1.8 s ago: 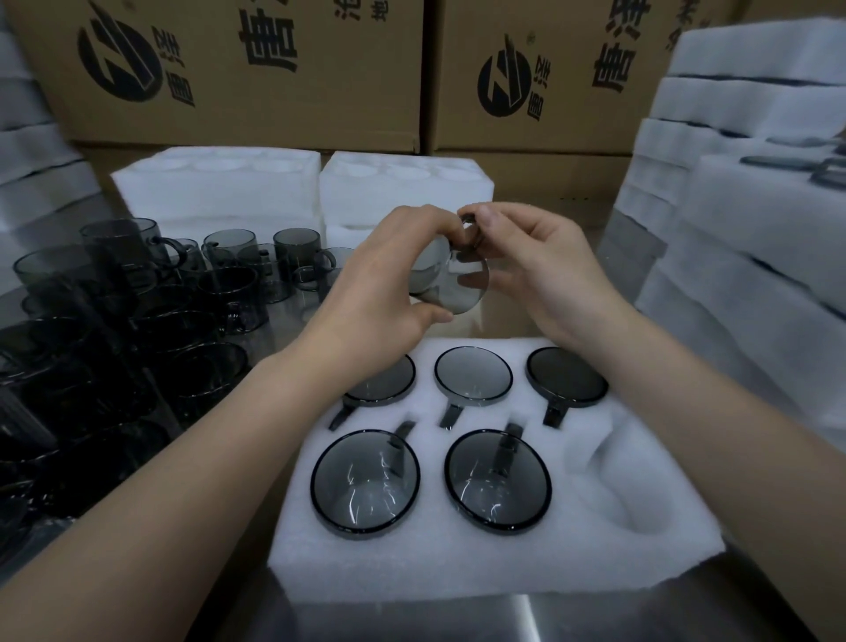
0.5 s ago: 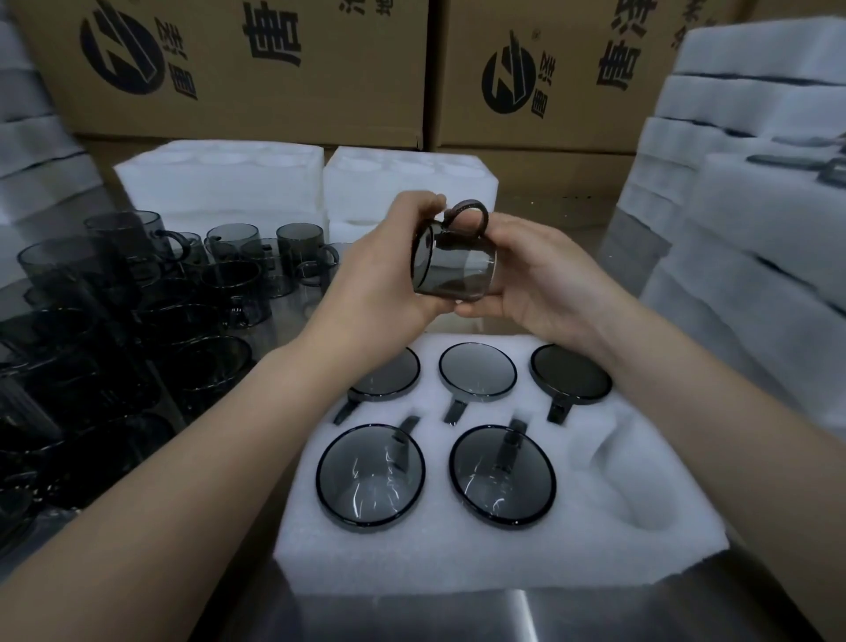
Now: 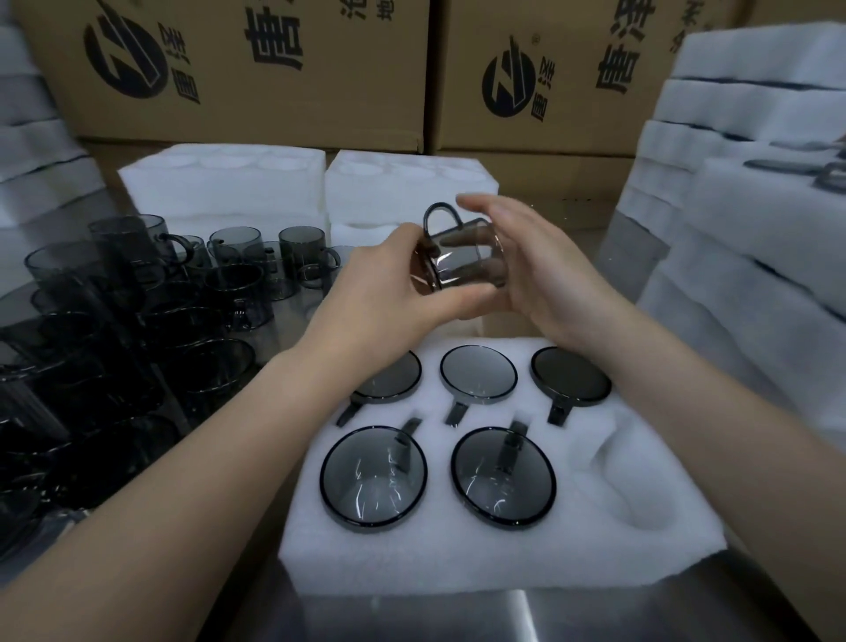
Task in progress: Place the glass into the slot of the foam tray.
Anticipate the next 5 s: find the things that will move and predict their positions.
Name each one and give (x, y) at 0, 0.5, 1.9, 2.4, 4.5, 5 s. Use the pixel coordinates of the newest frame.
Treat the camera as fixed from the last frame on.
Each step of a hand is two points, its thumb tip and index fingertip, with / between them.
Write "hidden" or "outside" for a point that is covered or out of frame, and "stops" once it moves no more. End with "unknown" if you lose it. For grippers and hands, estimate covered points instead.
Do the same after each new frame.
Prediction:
smoky glass mug: (463, 255) (478, 261) (578, 371) (548, 378) hidden hidden
white foam tray: (498, 467) (498, 467) (462, 407) (461, 406) hidden hidden
left hand: (495, 286)/(446, 263) (513, 301)/(449, 296) (429, 314)/(440, 298) (432, 301)/(443, 305) unknown
right hand: (481, 211)/(449, 207) (477, 217)/(464, 227) (547, 351)/(553, 346) (517, 391)/(519, 359) unknown

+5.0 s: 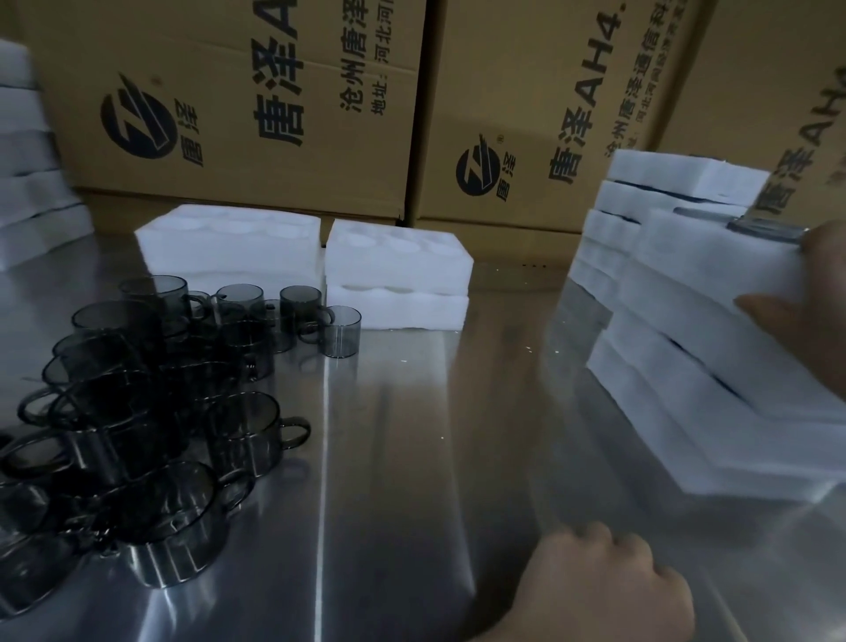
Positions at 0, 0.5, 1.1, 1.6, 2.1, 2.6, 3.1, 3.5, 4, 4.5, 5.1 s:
white foam tray: (398, 257) hidden hidden hidden hidden hidden (490, 503) stops
smoky glass mug: (340, 331) (340, 331) (340, 331) (340, 331) hidden hidden hidden (407, 316) (415, 337) (429, 324) (421, 330)

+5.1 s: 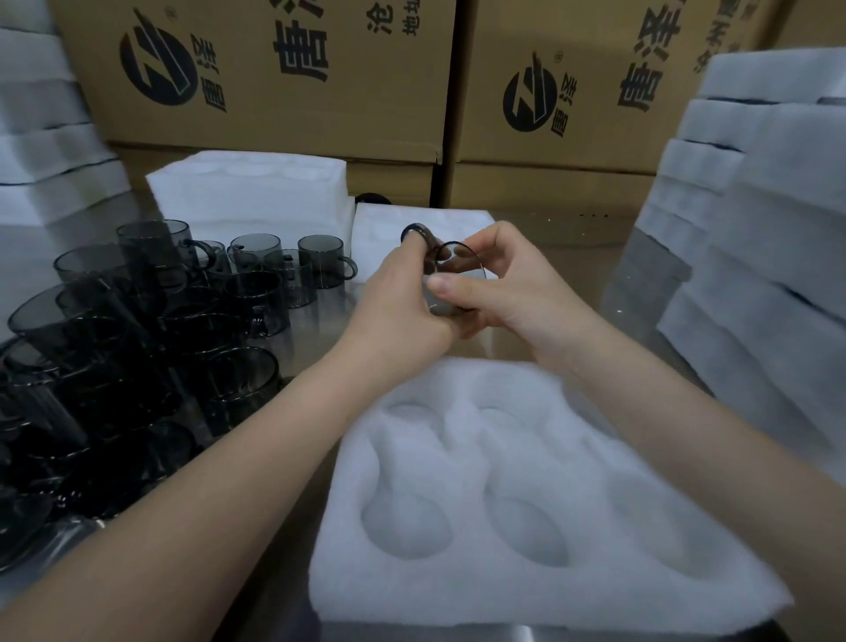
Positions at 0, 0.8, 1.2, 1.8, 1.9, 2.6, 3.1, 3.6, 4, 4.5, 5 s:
smoky glass mug: (449, 278) (456, 259) (455, 270) (424, 268) (428, 267) (427, 273) (443, 262) (461, 285) (445, 265) (462, 272) (456, 267)
left hand: (481, 313)/(449, 271) (452, 270)/(427, 232) (458, 257)/(451, 250) (465, 287)/(427, 228) (468, 289)/(432, 231) (436, 236)/(436, 238) (470, 285)/(448, 227) (491, 323)/(470, 255) (471, 302)/(442, 240) (485, 302)/(464, 249) (451, 253)/(436, 207)
right hand: (422, 282)/(441, 257) (472, 228)/(456, 224) (467, 226)/(449, 234) (458, 251)/(487, 300) (462, 247)/(486, 295) (473, 253)/(443, 259) (445, 286)/(446, 235) (448, 246)/(488, 260) (470, 258)/(454, 239) (490, 226)/(480, 254) (458, 245)/(437, 252)

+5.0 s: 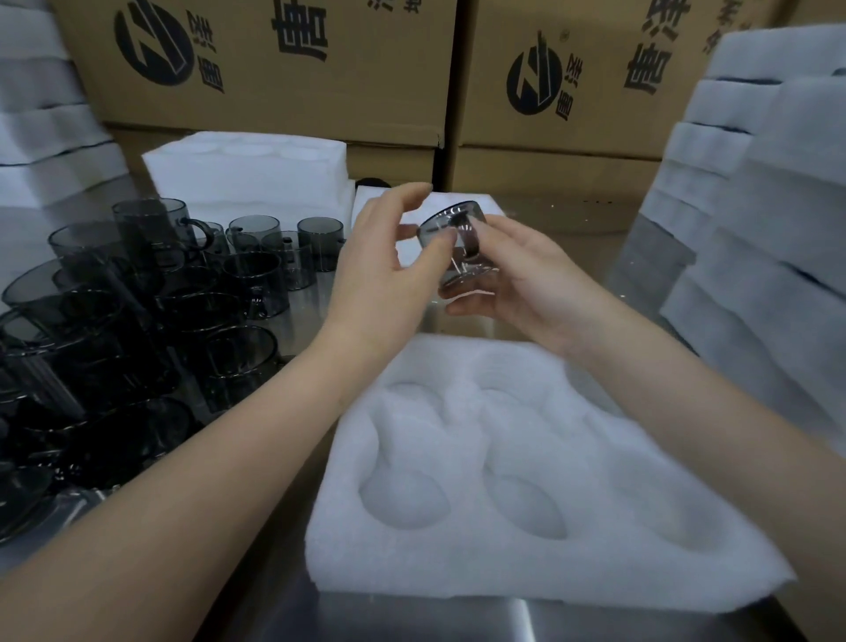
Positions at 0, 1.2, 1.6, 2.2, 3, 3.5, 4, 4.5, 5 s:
smoky glass mug: (457, 245) (468, 248) (471, 253) (473, 244) (449, 257) (466, 239) (432, 331) (422, 361) (417, 369)
left hand: (452, 230)/(437, 183) (497, 288)/(469, 195) (480, 295)/(456, 227) (500, 299)/(461, 174) (442, 213)/(449, 196) (385, 211)/(424, 240) (400, 257)/(411, 268) (365, 256)/(393, 262) (360, 272)/(382, 271)
right hand: (459, 222)/(438, 231) (484, 196)/(445, 232) (489, 212)/(461, 237) (479, 206)/(441, 230) (456, 224)/(429, 240) (464, 249)/(446, 187) (495, 343)/(377, 302) (433, 374)/(350, 347) (420, 406)/(371, 344)

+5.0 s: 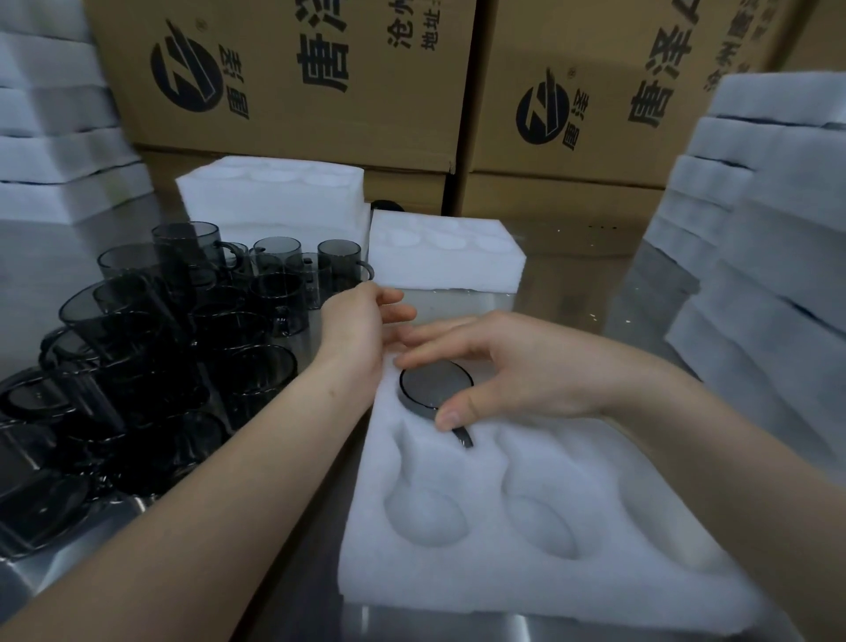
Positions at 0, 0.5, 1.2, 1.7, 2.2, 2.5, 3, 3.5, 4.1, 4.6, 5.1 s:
smoky glass mug: (280, 304) (282, 304) (408, 320) (426, 319) (494, 279) (505, 301) (482, 272) (507, 292) (487, 288) (491, 280) (487, 290)
left hand: (381, 295)/(402, 295) (358, 300)/(317, 281) (403, 305)/(376, 273) (431, 335)/(411, 299) (500, 310)/(495, 254) (504, 338)/(501, 277) (486, 310)/(471, 250) (527, 329)/(523, 239) (507, 338)/(492, 250) (511, 317)/(498, 258) (516, 325)/(498, 269)
right hand: (439, 427)/(392, 366) (426, 378)/(397, 366) (459, 322)/(435, 326) (488, 306)/(477, 286) (467, 304)/(491, 258) (485, 261)/(514, 278) (495, 287)/(474, 251) (488, 254)/(492, 265) (483, 292)/(501, 260) (515, 250)/(487, 251) (501, 262)/(503, 269)

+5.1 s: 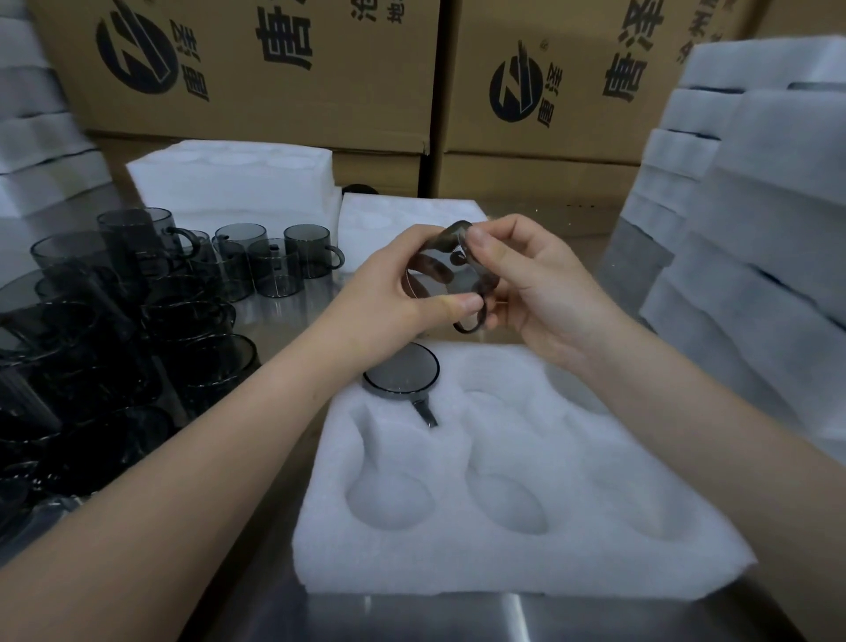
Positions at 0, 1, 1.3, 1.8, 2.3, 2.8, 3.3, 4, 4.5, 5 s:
smoky glass mug: (449, 266) (424, 238) (422, 258) (424, 252) (439, 255) (460, 255) (466, 254) (467, 250) (472, 254) (459, 261)
left hand: (483, 302)/(464, 245) (420, 207)/(434, 232) (388, 197)/(451, 263) (441, 234)/(439, 238) (411, 200)/(467, 235) (495, 285)/(474, 219) (483, 302)/(467, 216) (483, 303)/(462, 212) (468, 305)/(475, 214) (488, 284)/(462, 183)
right hand: (465, 237)/(468, 246) (460, 241)/(443, 273) (450, 247)/(431, 259) (462, 234)/(483, 284) (456, 236)/(426, 241) (490, 213)/(444, 238) (479, 211)/(431, 241) (483, 203)/(430, 241) (489, 209)/(440, 232) (463, 233)/(436, 238)

